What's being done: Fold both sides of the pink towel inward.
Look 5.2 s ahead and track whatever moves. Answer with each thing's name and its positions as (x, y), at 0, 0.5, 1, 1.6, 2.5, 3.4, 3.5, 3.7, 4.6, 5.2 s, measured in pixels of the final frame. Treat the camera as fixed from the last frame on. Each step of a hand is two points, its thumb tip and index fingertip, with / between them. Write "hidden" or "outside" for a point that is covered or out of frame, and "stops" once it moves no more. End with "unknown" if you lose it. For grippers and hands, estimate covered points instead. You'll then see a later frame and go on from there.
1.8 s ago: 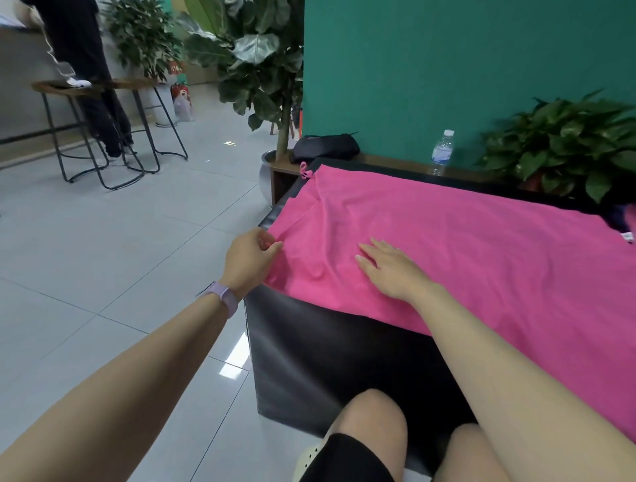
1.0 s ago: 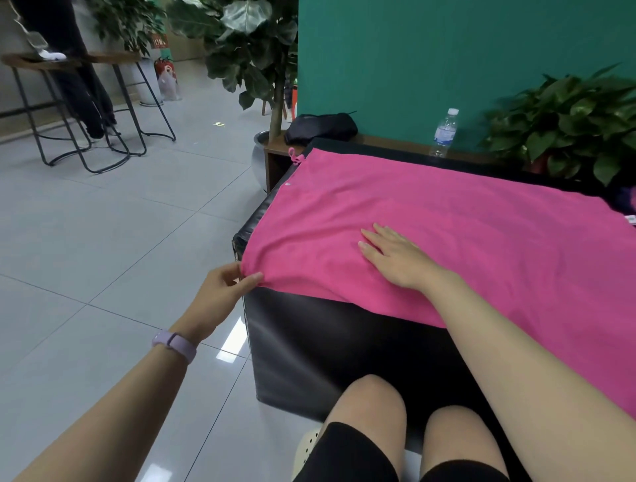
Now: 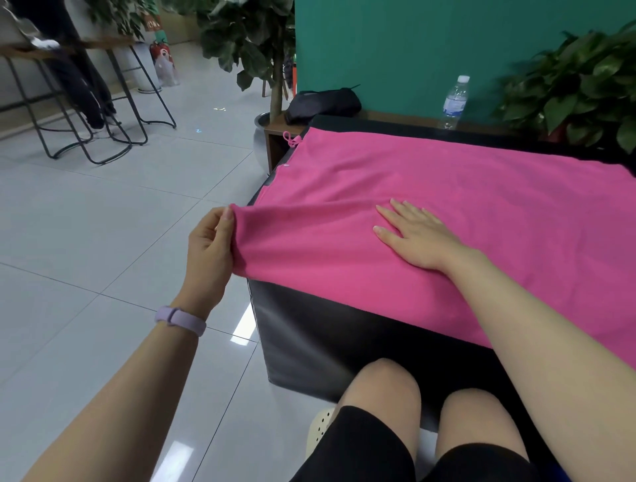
pink towel: (457, 221) (455, 220) (455, 229) (473, 248) (474, 259) (470, 267) (471, 270) (478, 280) (478, 196) (456, 194)
left hand: (231, 210)/(247, 224) (228, 252)/(235, 272) (422, 310)/(419, 298) (402, 333)/(406, 329) (240, 293)/(244, 292) (275, 293)/(277, 294) (257, 297)/(263, 300) (247, 298)/(262, 300) (273, 140)/(295, 144) (414, 193)/(408, 177)
right hand: (378, 229)/(379, 205) (377, 228)/(379, 205) (442, 228)/(441, 211) (412, 354)/(409, 295) (431, 356)/(397, 306) (448, 366)/(416, 314) (479, 385)/(443, 326) (499, 385)/(476, 330) (487, 174)/(494, 181) (471, 195)/(470, 203)

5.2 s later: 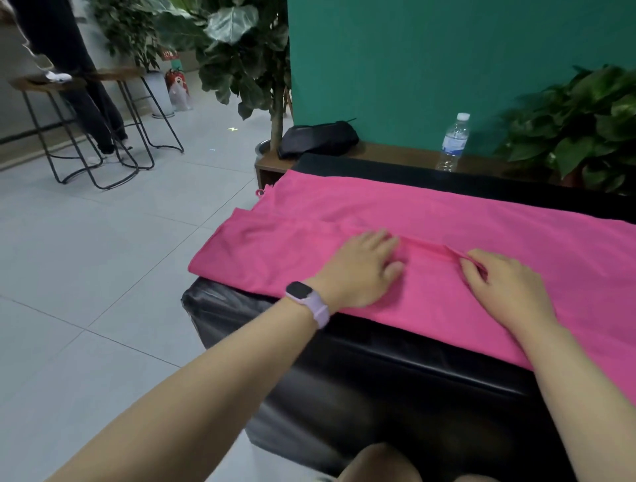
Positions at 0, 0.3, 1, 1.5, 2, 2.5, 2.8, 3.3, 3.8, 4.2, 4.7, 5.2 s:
pink towel: (447, 263) (449, 266) (430, 263) (429, 271) (452, 273) (441, 260) (442, 255) (470, 254) (481, 254) (485, 254) (465, 253) (463, 251)
left hand: (396, 264)/(391, 239) (312, 241)/(301, 219) (485, 291)/(501, 272) (501, 319)/(526, 299) (516, 267)/(484, 269) (484, 243)/(464, 249) (524, 252)/(493, 250) (607, 266)/(567, 259) (610, 270)/(568, 262) (610, 265)/(569, 262) (606, 265)/(571, 262) (606, 250)/(583, 251)
right hand: (465, 264)/(465, 273) (460, 266)/(450, 259) (496, 315)/(511, 283) (605, 461)/(608, 400) outside outside outside outside outside outside outside outside

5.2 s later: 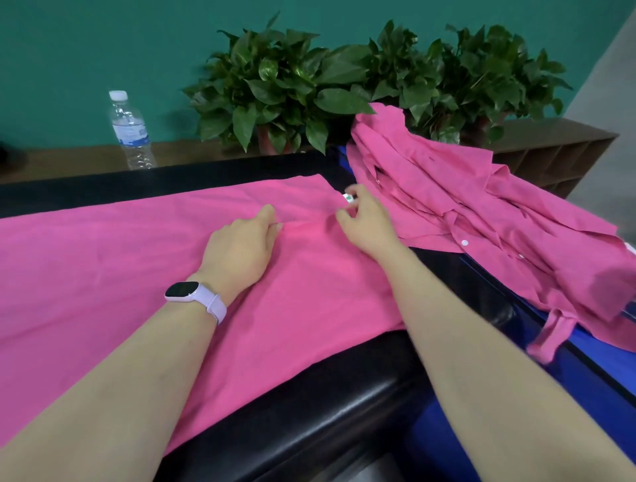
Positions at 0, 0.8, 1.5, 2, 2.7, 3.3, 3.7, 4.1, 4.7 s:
pink towel: (149, 283) (126, 298) (92, 372) (132, 326) (164, 296) (152, 296) (151, 295) (152, 298) (103, 295)
left hand: (279, 221)/(265, 229) (230, 236)/(218, 254) (202, 298)/(182, 313) (129, 203)/(122, 220) (165, 194)/(156, 204) (167, 198)/(158, 207) (160, 197)/(156, 197) (231, 221)/(215, 204) (181, 302)/(181, 278)
right hand: (341, 212)/(346, 196) (357, 214)/(371, 215) (394, 233)/(398, 248) (367, 178)/(371, 178) (331, 182)/(333, 184) (329, 183)/(334, 185) (210, 219)/(203, 209) (304, 198)/(310, 186) (270, 279)/(270, 251)

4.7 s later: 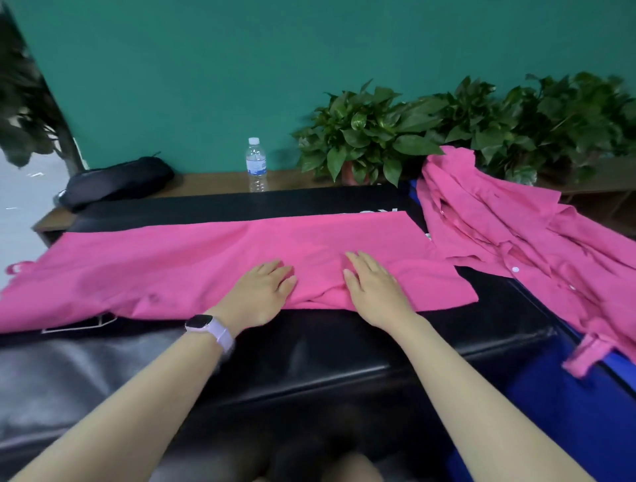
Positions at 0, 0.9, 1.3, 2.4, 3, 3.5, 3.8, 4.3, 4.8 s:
pink towel: (248, 266) (240, 325) (247, 313) (237, 303) (239, 308) (241, 302) (241, 302) (163, 317) (108, 330)
left hand: (290, 279)/(288, 265) (149, 355)/(158, 358) outside (21, 276)/(6, 291) (19, 268)/(2, 276) (12, 283)/outside (11, 282)/(3, 295) outside outside
right hand: (349, 272)/(349, 254) (329, 319)/(329, 303) (168, 304)/(168, 306) (142, 256)/(149, 260) (160, 250)/(161, 255) (164, 249)/(165, 246) (15, 285)/(13, 272) outside/(18, 286) outside/(19, 286)

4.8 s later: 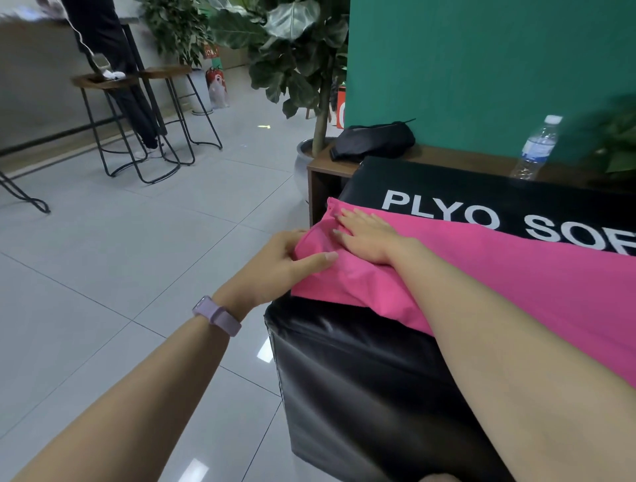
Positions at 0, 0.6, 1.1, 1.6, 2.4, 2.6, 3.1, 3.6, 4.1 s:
pink towel: (497, 293) (490, 300) (488, 300) (487, 301) (491, 299) (493, 305) (491, 313) (508, 324) (573, 344)
left hand: (337, 251)/(336, 259) (312, 258)/(318, 273) (289, 244)/(299, 268) (289, 250)/(302, 269) (297, 303)/(299, 278) (288, 303)/(297, 275) (266, 308)/(258, 295) (281, 302)/(260, 317) (353, 279)/(331, 246)
right hand: (332, 230)/(336, 212) (328, 234)/(338, 213) (328, 236)/(337, 214) (329, 236)/(338, 213) (329, 236)/(338, 214) (329, 236)/(338, 214) (329, 236)/(338, 214) (342, 243)/(352, 243) (416, 303)/(418, 272)

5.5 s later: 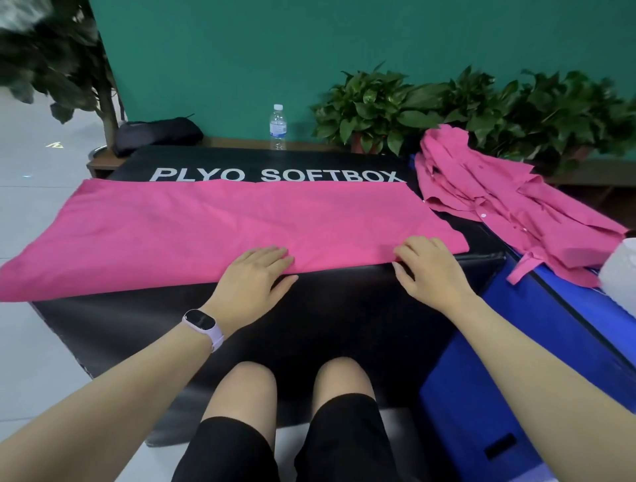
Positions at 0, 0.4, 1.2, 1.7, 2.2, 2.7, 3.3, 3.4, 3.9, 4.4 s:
left hand: (292, 277)/(287, 262) (348, 248)/(340, 221) (406, 236)/(398, 218) (397, 220)/(392, 213) (384, 220)/(371, 195) (397, 236)/(390, 208) (388, 281)/(374, 238) (376, 283)/(375, 238) (325, 278)/(341, 262) (345, 223)/(334, 228)
right hand: (399, 264)/(400, 252) (434, 273)/(448, 251) (468, 244)/(479, 254) (403, 211)/(396, 206) (391, 206)/(387, 194) (382, 199)/(379, 191) (419, 273)/(421, 233) (413, 280)/(417, 237) (476, 273)/(440, 241) (463, 220)/(455, 220)

